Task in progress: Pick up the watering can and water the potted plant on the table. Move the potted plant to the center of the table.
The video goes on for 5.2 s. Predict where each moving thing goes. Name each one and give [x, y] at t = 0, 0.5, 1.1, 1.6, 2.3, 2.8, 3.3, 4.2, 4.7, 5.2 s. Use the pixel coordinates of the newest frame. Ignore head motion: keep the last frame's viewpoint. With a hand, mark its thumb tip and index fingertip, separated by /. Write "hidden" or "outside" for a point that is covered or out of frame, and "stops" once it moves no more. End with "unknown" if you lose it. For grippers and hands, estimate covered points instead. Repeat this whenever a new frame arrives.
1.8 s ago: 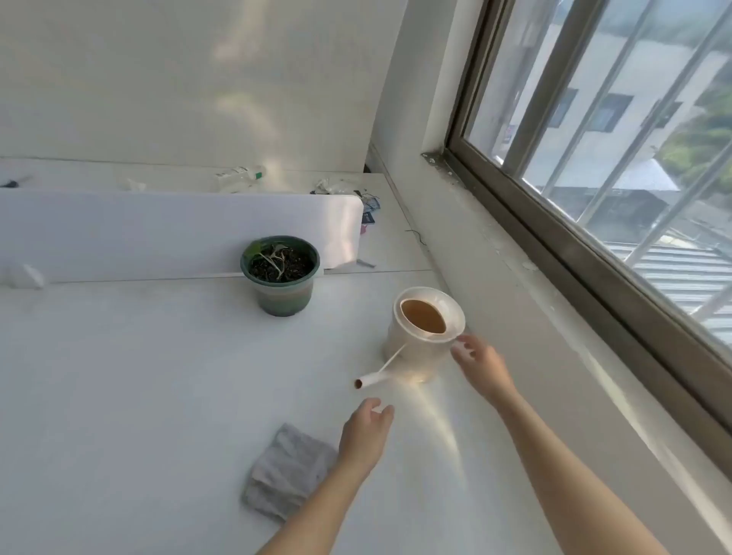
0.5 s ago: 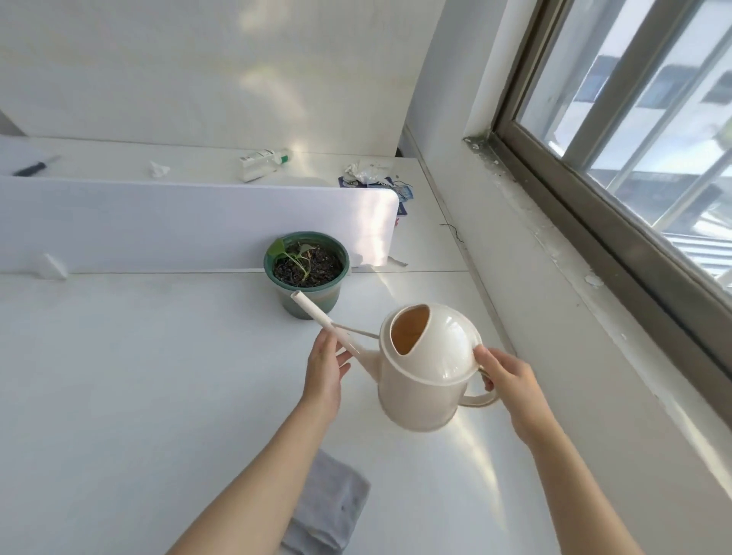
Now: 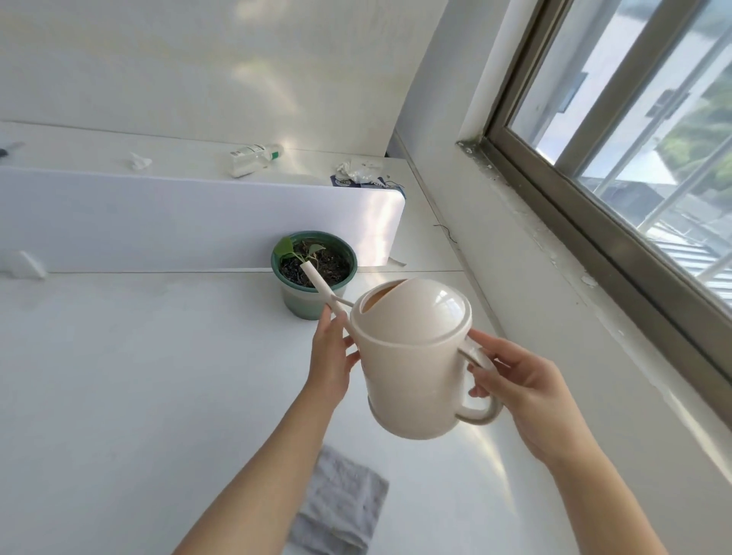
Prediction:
cream watering can: [412, 357] [399, 352] [421, 340] [406, 346] [340, 402] [297, 392] [249, 407] [242, 409] stops
left hand: [349, 306]/[345, 287] [338, 299]/[351, 294] [366, 293]/[381, 299] [344, 297]/[357, 299] [242, 369]/[244, 358] [183, 394]/[182, 381] [125, 423]/[127, 409] [272, 234]/[274, 246] [256, 251]/[280, 250] [264, 242]/[290, 248]
right hand: [469, 371]/[459, 333] [449, 354]/[440, 317] [454, 327]/[453, 297] [460, 359]/[444, 310] [397, 419]/[383, 387] [356, 394]/[334, 364] [318, 398]/[289, 366] [349, 268]/[361, 258] [356, 246]/[349, 251] [347, 260]/[356, 259]

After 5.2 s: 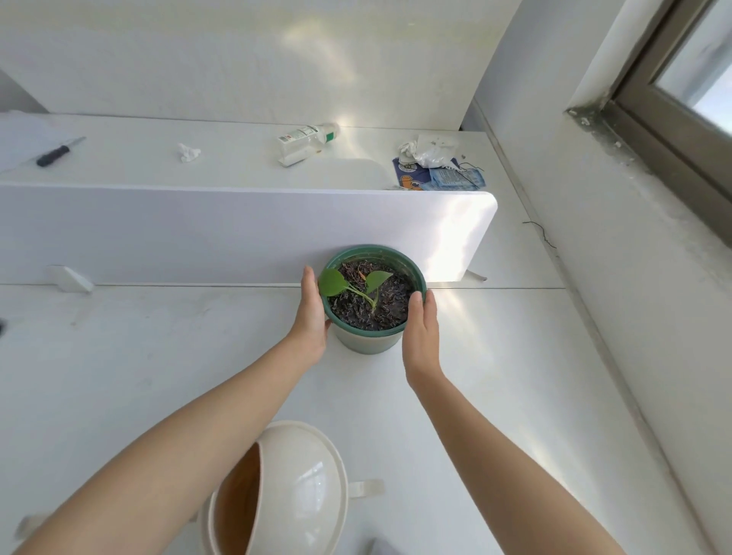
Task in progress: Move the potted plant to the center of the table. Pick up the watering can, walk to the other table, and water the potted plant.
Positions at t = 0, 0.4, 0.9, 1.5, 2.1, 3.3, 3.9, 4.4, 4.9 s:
left hand: [309, 267]/[342, 269] [272, 287]/[281, 291] outside [117, 514]/[89, 482] [98, 544]/[119, 493] unknown
right hand: [416, 293]/[426, 285] [441, 308]/[446, 297] [395, 506]/[381, 486] outside/[350, 478] [356, 524]/[360, 540] unknown

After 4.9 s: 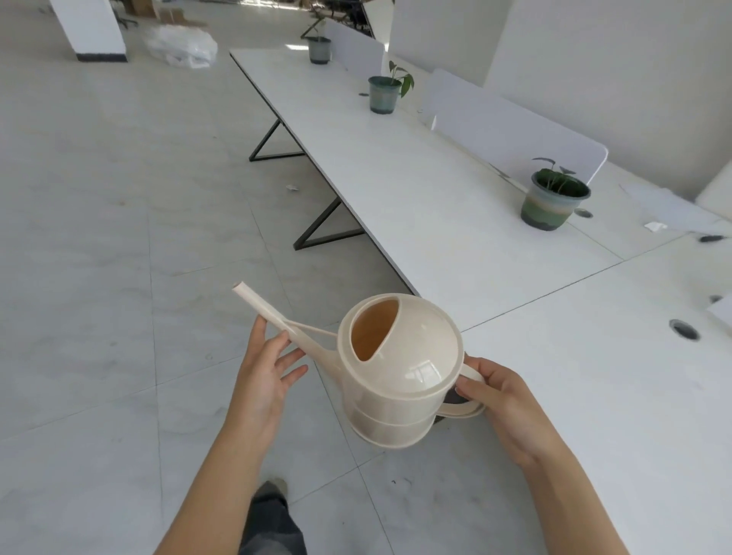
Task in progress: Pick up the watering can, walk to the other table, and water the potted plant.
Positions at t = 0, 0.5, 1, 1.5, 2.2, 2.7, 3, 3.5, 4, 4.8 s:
cream watering can: [397, 368] [364, 283] [423, 232] [467, 214] [499, 220] [517, 209] [524, 212] [554, 209] [533, 211] [488, 231]
left hand: [289, 326]/[270, 299] [287, 219]/[289, 203] [374, 186]/[384, 175] [442, 172]/[450, 165] [504, 177]/[516, 180] [523, 176]/[527, 181] [532, 179]/[536, 187] [561, 172]/[564, 189] [539, 175]/[543, 189] [476, 176]/[479, 181]
right hand: [453, 381]/[439, 372] [387, 290]/[385, 286] [443, 233]/[440, 226] [473, 197]/[476, 197] [503, 185]/[511, 195] [521, 165]/[520, 174] [532, 162]/[529, 171] [565, 153]/[565, 158] [541, 157]/[537, 157] [495, 220]/[491, 219]

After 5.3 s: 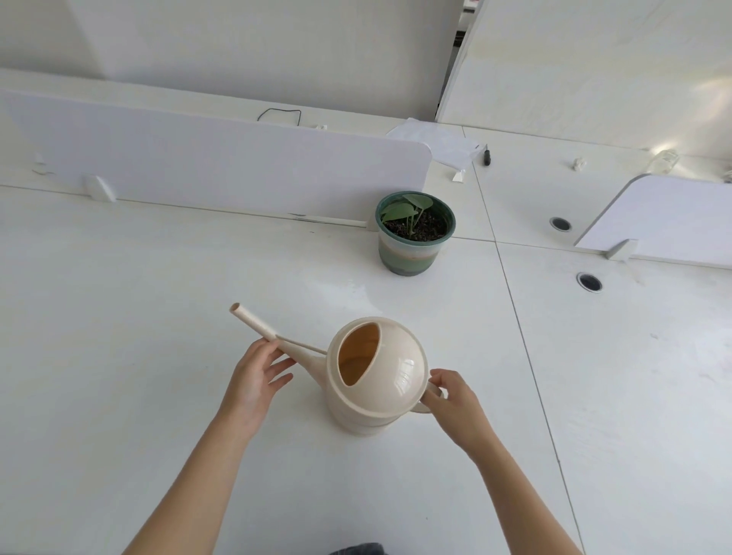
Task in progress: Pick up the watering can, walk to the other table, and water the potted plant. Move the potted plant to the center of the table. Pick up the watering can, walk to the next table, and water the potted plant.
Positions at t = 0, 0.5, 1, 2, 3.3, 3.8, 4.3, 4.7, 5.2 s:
cream watering can: [373, 373] [362, 378] [352, 384] [352, 384] [362, 377] [367, 377] [376, 389] [371, 420] outside
left hand: [277, 339]/[289, 339] [263, 355]/[275, 347] [338, 264]/[343, 259] [384, 209]/[379, 211] [199, 365]/[231, 361] [246, 333]/[258, 318] [248, 345]/[266, 328] [186, 454]/[226, 417] outside
right hand: [420, 388]/[425, 395] [415, 382]/[414, 377] [453, 289]/[453, 275] [461, 213]/[460, 212] [424, 375]/[412, 386] [411, 396]/[404, 409] [423, 413]/[412, 429] [442, 435]/[430, 448] outside

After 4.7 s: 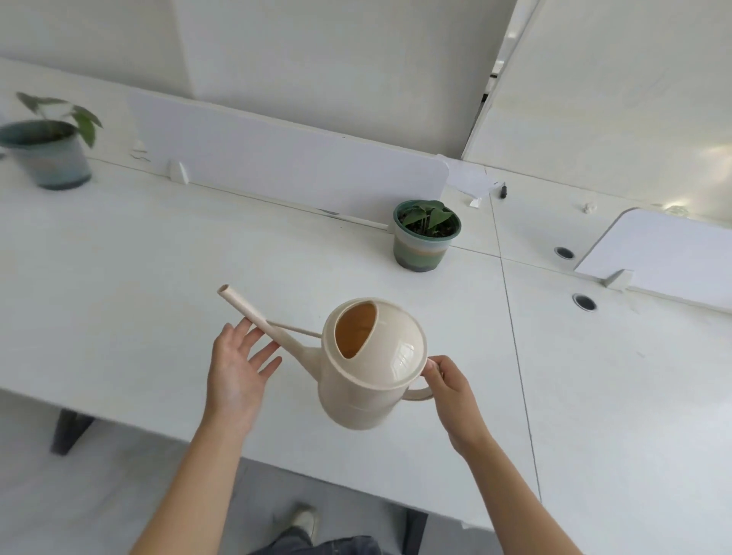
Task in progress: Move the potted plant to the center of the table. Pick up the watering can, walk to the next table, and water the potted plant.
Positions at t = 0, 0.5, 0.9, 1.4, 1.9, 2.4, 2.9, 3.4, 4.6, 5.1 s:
cream watering can: [368, 362] [266, 461] [120, 522] outside outside outside outside outside outside outside
left hand: [232, 322]/[261, 309] [21, 552]/[65, 507] outside outside outside outside outside outside outside outside
right hand: [423, 358]/[412, 367] [334, 442]/[321, 448] [170, 497]/[158, 507] outside outside outside outside outside outside outside

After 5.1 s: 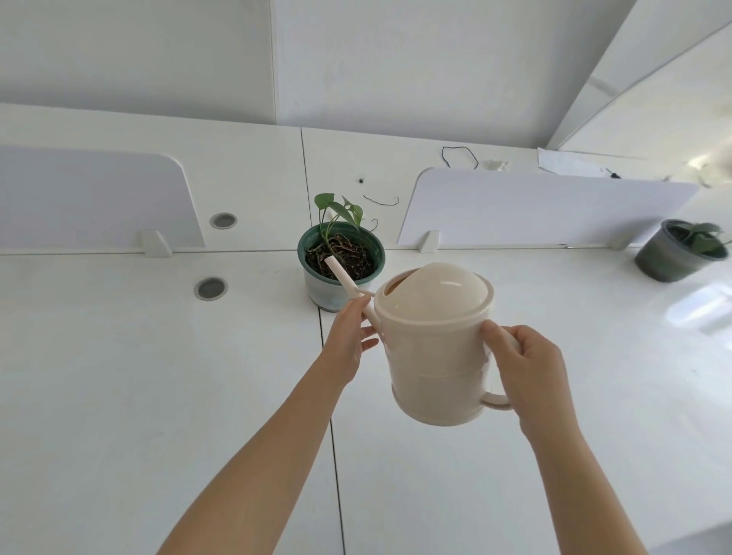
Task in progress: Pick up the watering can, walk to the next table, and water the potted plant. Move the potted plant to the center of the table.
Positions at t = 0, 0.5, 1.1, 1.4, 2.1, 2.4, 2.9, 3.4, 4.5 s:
cream watering can: [436, 343] [450, 339] [435, 345] [416, 343] [385, 427] [336, 436] [294, 439] [284, 444] [284, 444]
left hand: [373, 297]/[382, 299] [393, 289]/[404, 290] [381, 293]/[391, 296] [360, 285]/[370, 286] [290, 380]/[304, 383] [223, 413]/[237, 416] [162, 456]/[180, 449] [211, 377]/[235, 375] [307, 232]/[307, 240]
right hand: [487, 322]/[486, 345] [496, 317]/[495, 334] [476, 325]/[474, 335] [460, 336]/[459, 337] [443, 459]/[443, 469] [397, 453]/[405, 460] [355, 449]/[359, 455] [392, 360]/[386, 346] [380, 262]/[382, 250]

